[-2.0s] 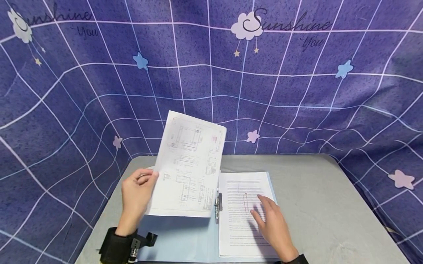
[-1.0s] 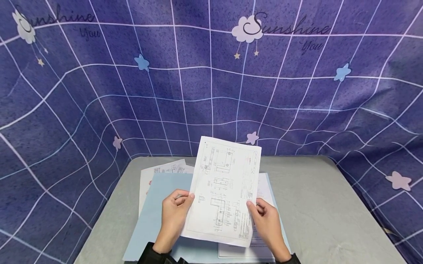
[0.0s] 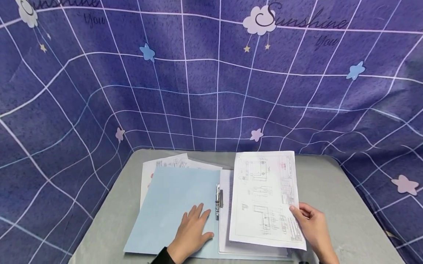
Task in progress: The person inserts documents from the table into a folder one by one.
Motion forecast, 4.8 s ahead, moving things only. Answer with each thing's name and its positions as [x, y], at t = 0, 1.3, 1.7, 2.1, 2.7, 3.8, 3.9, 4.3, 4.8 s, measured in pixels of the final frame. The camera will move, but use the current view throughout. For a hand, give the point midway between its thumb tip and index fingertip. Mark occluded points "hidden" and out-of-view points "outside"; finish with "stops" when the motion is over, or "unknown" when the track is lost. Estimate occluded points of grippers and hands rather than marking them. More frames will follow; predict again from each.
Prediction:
white sheet with technical drawing: [266, 198] [253, 206] [249, 206] [248, 209] stops
right hand: [286, 206] [274, 208] [268, 207] [268, 209] [266, 212] [246, 221] stops

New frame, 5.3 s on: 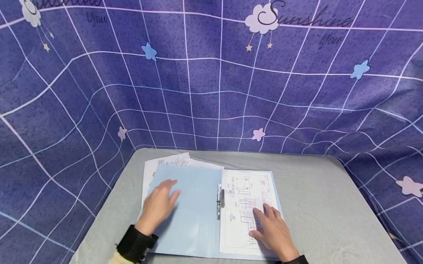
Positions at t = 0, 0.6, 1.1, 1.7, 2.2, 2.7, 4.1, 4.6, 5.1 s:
drawing sheet with red stamps: [151, 170] [151, 170] [151, 170] [153, 170] [152, 170] [153, 170] [153, 171] [147, 173] [152, 157]
left hand: [174, 186] [137, 176] [136, 181] [141, 186] [140, 187] [141, 186] [138, 182] [125, 163] [125, 151]

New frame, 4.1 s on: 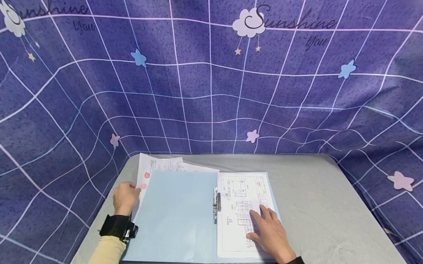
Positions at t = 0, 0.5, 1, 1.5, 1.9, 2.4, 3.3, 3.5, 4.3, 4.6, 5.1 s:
drawing sheet with red stamps: [147, 177] [141, 180] [144, 163] [167, 161] [197, 177] [214, 191] [225, 194] [232, 196] [261, 202] [266, 206] [266, 207]
left hand: [132, 189] [118, 171] [117, 159] [136, 156] [164, 166] [183, 178] [192, 187] [196, 191] [206, 226] [208, 233] [207, 233]
right hand: [245, 225] [245, 224] [245, 224] [245, 223] [247, 205] [242, 200] [249, 205] [256, 204] [283, 210] [290, 214] [290, 215]

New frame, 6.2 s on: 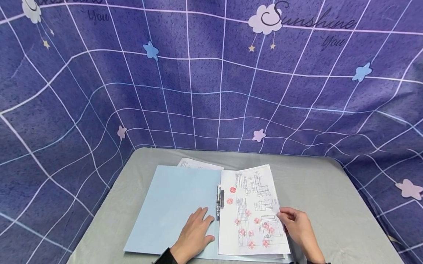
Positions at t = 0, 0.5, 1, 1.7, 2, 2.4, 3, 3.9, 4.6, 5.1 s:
left hand: [211, 230] [211, 230] [211, 230] [211, 231] [210, 231] [210, 231] [211, 229] [188, 159] [189, 157] [188, 162]
right hand: [274, 214] [274, 213] [274, 214] [258, 211] [249, 219] [246, 223] [247, 224] stops

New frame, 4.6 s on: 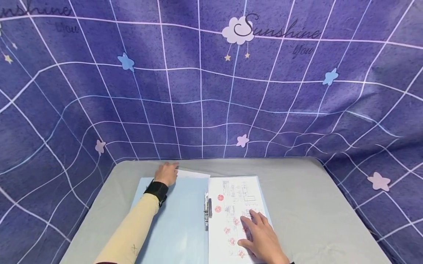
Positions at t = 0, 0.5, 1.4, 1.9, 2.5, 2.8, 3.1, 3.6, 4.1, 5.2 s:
white sheet with technical drawing: [191, 174] [191, 174] [190, 177] [189, 176] [186, 174] [185, 170] [183, 165] [187, 158] [211, 161] [235, 201]
left hand: [173, 166] [173, 172] [167, 172] [168, 170] [167, 161] [164, 153] [163, 143] [164, 130] [177, 129] [200, 153]
right hand: [235, 230] [236, 233] [234, 231] [234, 231] [236, 234] [236, 234] [236, 234] [237, 232] [248, 206] [257, 202]

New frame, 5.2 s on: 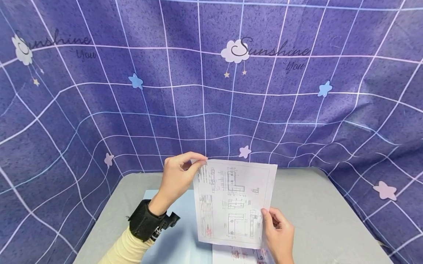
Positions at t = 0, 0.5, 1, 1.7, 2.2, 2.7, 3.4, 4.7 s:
white sheet with technical drawing: [234, 205] [236, 207] [249, 210] [259, 219] [258, 220] [245, 224] [242, 228] [240, 230]
left hand: [202, 161] [203, 162] [206, 199] [205, 240] stops
right hand: [258, 210] [260, 211] [272, 216] [283, 227] [281, 225] [266, 222] [262, 225] [244, 234]

